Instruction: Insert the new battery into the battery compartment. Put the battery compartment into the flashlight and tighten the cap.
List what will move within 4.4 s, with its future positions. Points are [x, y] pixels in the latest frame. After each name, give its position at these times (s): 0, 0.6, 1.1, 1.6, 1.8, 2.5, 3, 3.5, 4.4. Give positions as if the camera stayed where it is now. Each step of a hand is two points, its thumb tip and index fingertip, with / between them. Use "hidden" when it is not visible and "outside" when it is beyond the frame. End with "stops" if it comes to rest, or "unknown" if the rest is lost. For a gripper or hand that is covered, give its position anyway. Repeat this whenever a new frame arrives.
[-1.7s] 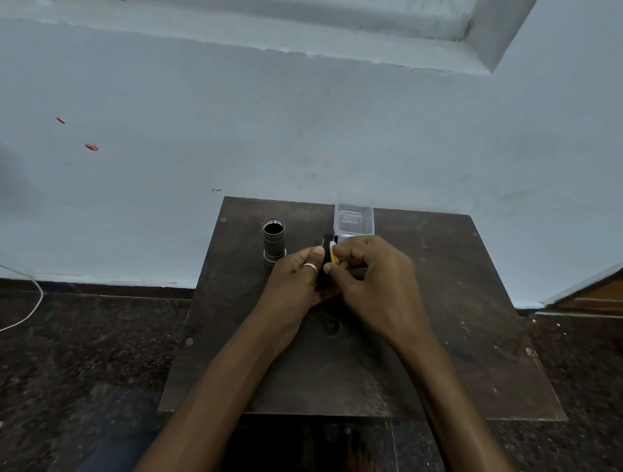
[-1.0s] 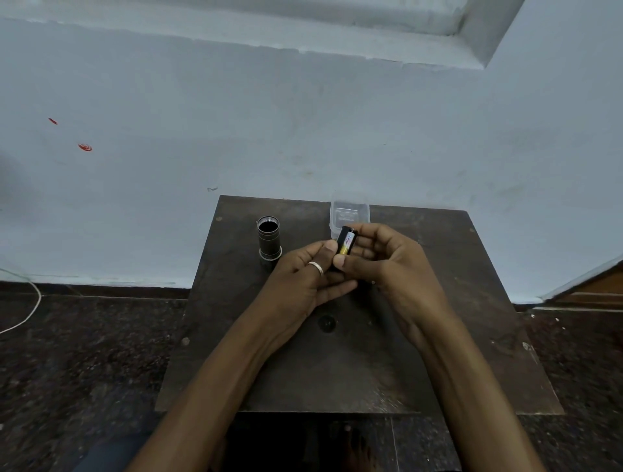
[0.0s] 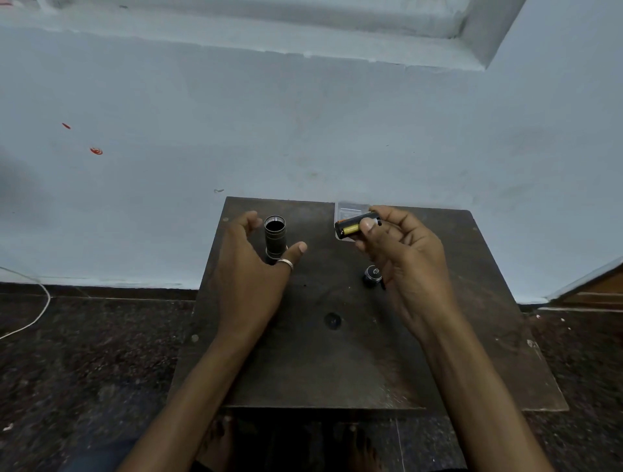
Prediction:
black battery holder with yellow battery: [356, 226] [357, 226] [340, 232] hidden hidden hidden hidden hidden hidden
silver flashlight body: [275, 239] [303, 240] [309, 247] [307, 242] [305, 242] [311, 241] [318, 245] [317, 250] [318, 252]
silver flashlight tail cap: [373, 274] [373, 274] [373, 274] [373, 274] [373, 274] [382, 234] [365, 233] [351, 243] [351, 248]
left hand: [303, 243]/[259, 216] [310, 251]/[306, 221] [311, 259]/[309, 229] [308, 255]/[305, 235] [305, 257]/[302, 236] [312, 255]/[308, 235] [314, 258]/[311, 233] [313, 263]/[315, 239] [314, 263]/[315, 239]
right hand: [365, 223]/[369, 211] [371, 221]/[358, 215] [340, 239]/[348, 224] [399, 222]/[396, 221] [380, 259]/[384, 241] [376, 245]/[379, 227] [367, 242]/[367, 224] [354, 257]/[353, 233] [357, 249]/[350, 242]

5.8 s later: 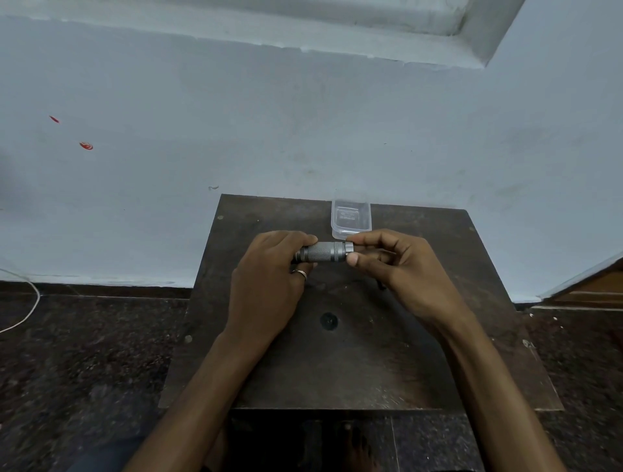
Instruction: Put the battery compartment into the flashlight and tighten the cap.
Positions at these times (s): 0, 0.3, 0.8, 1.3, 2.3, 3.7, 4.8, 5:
right hand: [351, 261]/[349, 243] [352, 257]/[351, 242] [350, 260]/[350, 247] [350, 266]/[351, 247] [351, 258]/[351, 249] [352, 247]/[350, 266] [348, 251]/[348, 264] [347, 241]/[348, 269]

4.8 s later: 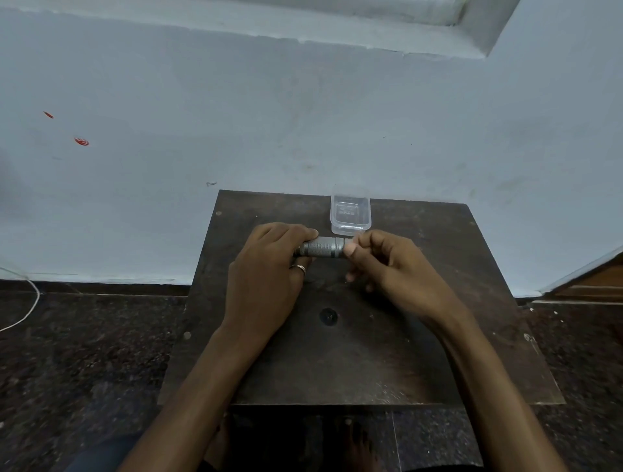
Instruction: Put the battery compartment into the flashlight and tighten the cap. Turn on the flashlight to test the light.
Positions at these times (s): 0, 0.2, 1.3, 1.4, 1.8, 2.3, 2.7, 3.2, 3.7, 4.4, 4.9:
silver flashlight body: [315, 247] [315, 246] [315, 248] [315, 248] [316, 247] [319, 249] [319, 242] [342, 231] [360, 228] [375, 219] [396, 216]
silver flashlight tail cap: [349, 246] [347, 247] [348, 249] [348, 245] [347, 249] [351, 250] [366, 238] [384, 223] [402, 216] [421, 208] [442, 205]
left hand: [305, 257]/[312, 234] [304, 258]/[311, 232] [307, 257]/[313, 232] [306, 256]/[313, 233] [304, 258]/[313, 233] [310, 258]/[316, 234] [322, 257]/[312, 222] [320, 242]/[312, 227] [236, 189]/[285, 203] [204, 184]/[267, 192] [202, 184]/[267, 191]
right hand: [347, 246]/[348, 259] [346, 236]/[348, 264] [348, 233]/[351, 266] [346, 246]/[346, 246] [346, 236]/[349, 269] [350, 228]/[351, 272] [349, 232]/[347, 238] [376, 213]/[377, 219] [385, 210]/[402, 215] [403, 202]/[415, 200] [425, 201]/[441, 205]

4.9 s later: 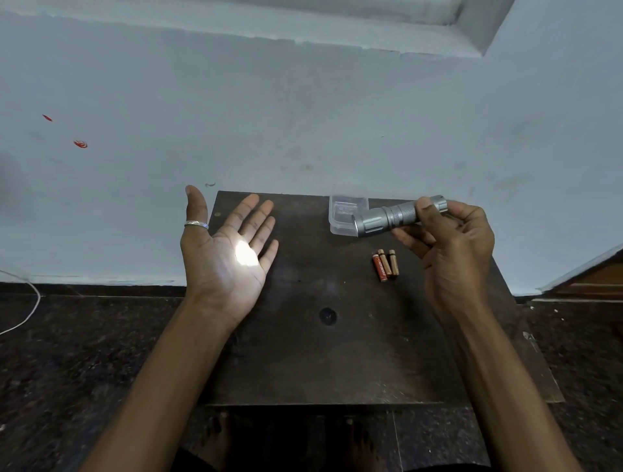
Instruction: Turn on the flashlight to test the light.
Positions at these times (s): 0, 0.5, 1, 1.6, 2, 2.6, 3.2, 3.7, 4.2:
silver flashlight body: [394, 216] [393, 217] [389, 215] [384, 215] [396, 195] [388, 216] [392, 211] [384, 218] [365, 224]
silver flashlight tail cap: [440, 204] [439, 205] [433, 203] [428, 205] [436, 212] [429, 196] [438, 199] [430, 204] [407, 204]
left hand: [199, 185]/[265, 192] [204, 186]/[267, 192] [202, 186]/[267, 194] [208, 183]/[269, 195] [212, 186]/[270, 195] [209, 185]/[268, 195] [209, 185]/[269, 195] [210, 187]/[271, 195] [264, 197]/[292, 204]
right hand: [422, 200]/[439, 204] [422, 201]/[434, 205] [417, 199]/[431, 199] [412, 200]/[425, 193] [411, 205]/[428, 196] [408, 204]/[430, 188] [421, 196]/[437, 199] [413, 201]/[431, 208] [390, 206]/[417, 199]

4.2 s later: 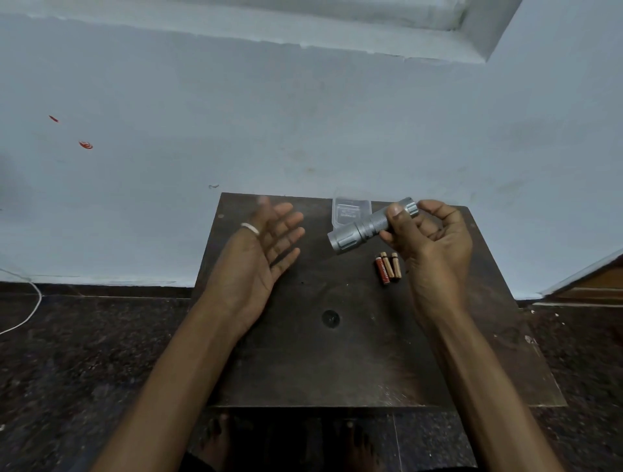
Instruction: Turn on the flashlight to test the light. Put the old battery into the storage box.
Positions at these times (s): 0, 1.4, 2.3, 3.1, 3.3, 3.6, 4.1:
silver flashlight body: [369, 227] [243, 174] stops
silver flashlight tail cap: [411, 207] [241, 153] stops
red battery: [382, 271] [382, 271] [384, 278] [362, 201] [357, 215] [349, 215] [349, 215]
pair of copper-colored batteries: [392, 266] [392, 266] [390, 260] [386, 198] [361, 191] [349, 205] [345, 206]
left hand: [269, 200]/[296, 207] [240, 206]/[240, 190] [375, 276]/[371, 270] [347, 200]/[347, 191] [344, 208]/[345, 198] [325, 194]/[327, 172] [328, 198]/[331, 184]
right hand: [394, 209]/[420, 202] [241, 198]/[254, 190] [389, 267]/[388, 263] [390, 202]/[390, 197] [369, 193]/[364, 187] [350, 204]/[347, 197] [351, 211]/[350, 197]

